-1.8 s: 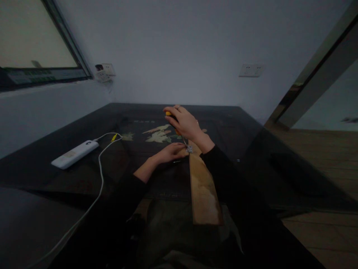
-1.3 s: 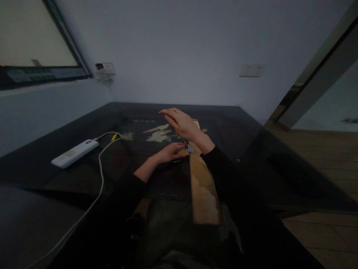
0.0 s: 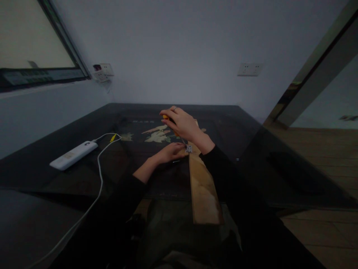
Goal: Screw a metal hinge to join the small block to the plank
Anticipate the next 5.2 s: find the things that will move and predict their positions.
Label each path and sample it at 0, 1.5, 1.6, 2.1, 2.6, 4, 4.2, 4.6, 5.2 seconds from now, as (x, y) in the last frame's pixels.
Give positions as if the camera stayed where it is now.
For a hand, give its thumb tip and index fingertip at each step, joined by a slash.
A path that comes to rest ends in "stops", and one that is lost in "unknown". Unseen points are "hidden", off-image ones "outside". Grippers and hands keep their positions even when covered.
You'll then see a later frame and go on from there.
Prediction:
yellow and black screwdriver: (176, 132) (178, 132) (178, 132) (179, 133) (178, 132) (179, 132) (180, 131) (185, 120) (224, 133)
right hand: (163, 120)/(159, 115) (166, 118)/(162, 114) (167, 119)/(161, 115) (168, 119)/(162, 114) (169, 121)/(164, 112) (167, 127)/(170, 114) (168, 124)/(173, 111) (176, 112)/(183, 99) (233, 121)/(237, 122)

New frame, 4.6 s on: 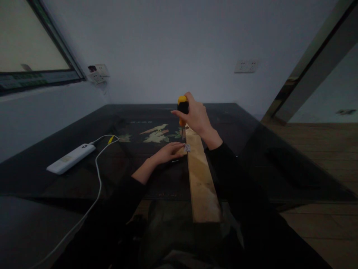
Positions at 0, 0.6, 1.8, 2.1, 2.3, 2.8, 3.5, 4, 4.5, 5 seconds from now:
yellow and black screwdriver: (182, 120) (221, 131) stops
left hand: (183, 155)/(186, 145) (184, 158)/(186, 144) (178, 161)/(176, 161) (181, 161)/(180, 161) (183, 152)/(183, 149) (178, 150)/(176, 151) (183, 162)/(182, 161) (182, 162)/(181, 161) stops
right hand: (173, 112)/(179, 98) (230, 118)/(234, 120) (233, 120)/(235, 124) stops

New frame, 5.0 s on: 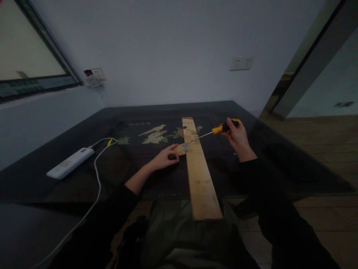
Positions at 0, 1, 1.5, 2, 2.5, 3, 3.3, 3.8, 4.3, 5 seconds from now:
yellow and black screwdriver: (218, 130) (218, 129) (218, 129) (218, 130) (206, 126) (204, 129) (203, 128) (190, 124) (174, 124) (172, 127)
left hand: (178, 162)/(178, 161) (184, 142)/(181, 142) (185, 148)/(183, 146) (185, 149)/(183, 148) stops
right hand: (227, 118)/(230, 121) (228, 118)/(232, 121) (228, 118)/(231, 121) (228, 118)/(231, 121) (214, 114)/(220, 113) (209, 118)/(217, 116) (208, 119)/(215, 115) (186, 119)/(191, 110) (158, 120)/(162, 107) (162, 116)/(155, 110)

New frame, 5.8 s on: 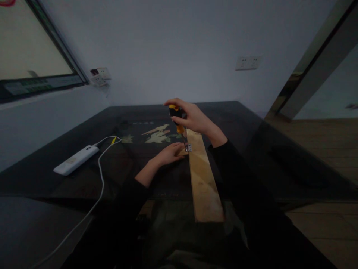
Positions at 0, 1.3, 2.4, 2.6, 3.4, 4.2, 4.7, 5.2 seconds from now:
yellow and black screwdriver: (179, 126) (178, 127) (179, 125) (179, 125) (177, 128) (177, 132) (174, 135) (172, 135)
right hand: (173, 119)/(163, 106) (171, 116)/(162, 105) (170, 115)/(163, 107) (169, 114)/(163, 106) (168, 120)/(158, 110) (163, 119)/(161, 117) (158, 124)/(153, 120) (156, 124)/(153, 119)

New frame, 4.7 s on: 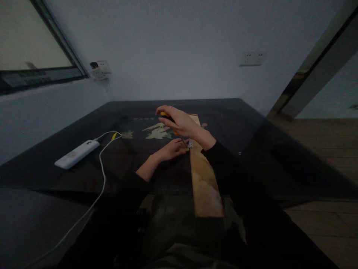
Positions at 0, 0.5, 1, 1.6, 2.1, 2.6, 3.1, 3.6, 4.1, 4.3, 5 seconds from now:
yellow and black screwdriver: (176, 131) (174, 131) (173, 131) (172, 132) (173, 132) (174, 130) (175, 130) (174, 131) (176, 130) (177, 125) (235, 119)
left hand: (187, 152)/(190, 149) (189, 153)/(190, 150) (187, 152)/(191, 148) (187, 152)/(192, 148) (180, 153)/(186, 149) (181, 152)/(188, 149) (182, 152)/(191, 149) (181, 152)/(190, 150) (180, 153)/(189, 151) (181, 153)/(189, 150) (181, 150)/(186, 148)
right hand: (160, 119)/(155, 115) (158, 119)/(155, 114) (158, 122)/(155, 114) (158, 122)/(152, 116) (158, 124)/(155, 117) (158, 123)/(158, 114) (158, 123)/(158, 113) (160, 125)/(159, 113) (162, 122)/(160, 111) (163, 117)/(162, 104) (252, 116)/(255, 118)

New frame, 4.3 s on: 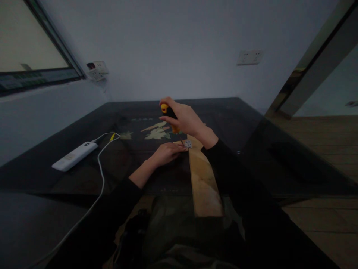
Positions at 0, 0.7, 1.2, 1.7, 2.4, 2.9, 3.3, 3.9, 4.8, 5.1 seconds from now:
yellow and black screwdriver: (174, 126) (231, 119) (250, 144) (249, 148) stops
wooden plank with hinged small block: (199, 162) (199, 162) (199, 162) (199, 162) (199, 162) (199, 162) (199, 162) (200, 162) (219, 152) (223, 149)
left hand: (179, 153)/(187, 150) (180, 150)/(184, 148) (179, 148)/(184, 146) (180, 149)/(185, 147) (180, 149)/(185, 147) (181, 150)/(186, 149) (182, 152)/(186, 152) (194, 163)/(194, 151) (214, 153)/(216, 141) (218, 152)/(220, 142)
right hand: (161, 118)/(160, 105) (249, 115)/(252, 117) (255, 153)/(252, 145) (250, 157)/(245, 149) (247, 153)/(244, 146) (247, 154)/(245, 147) (246, 153)/(244, 143) unknown

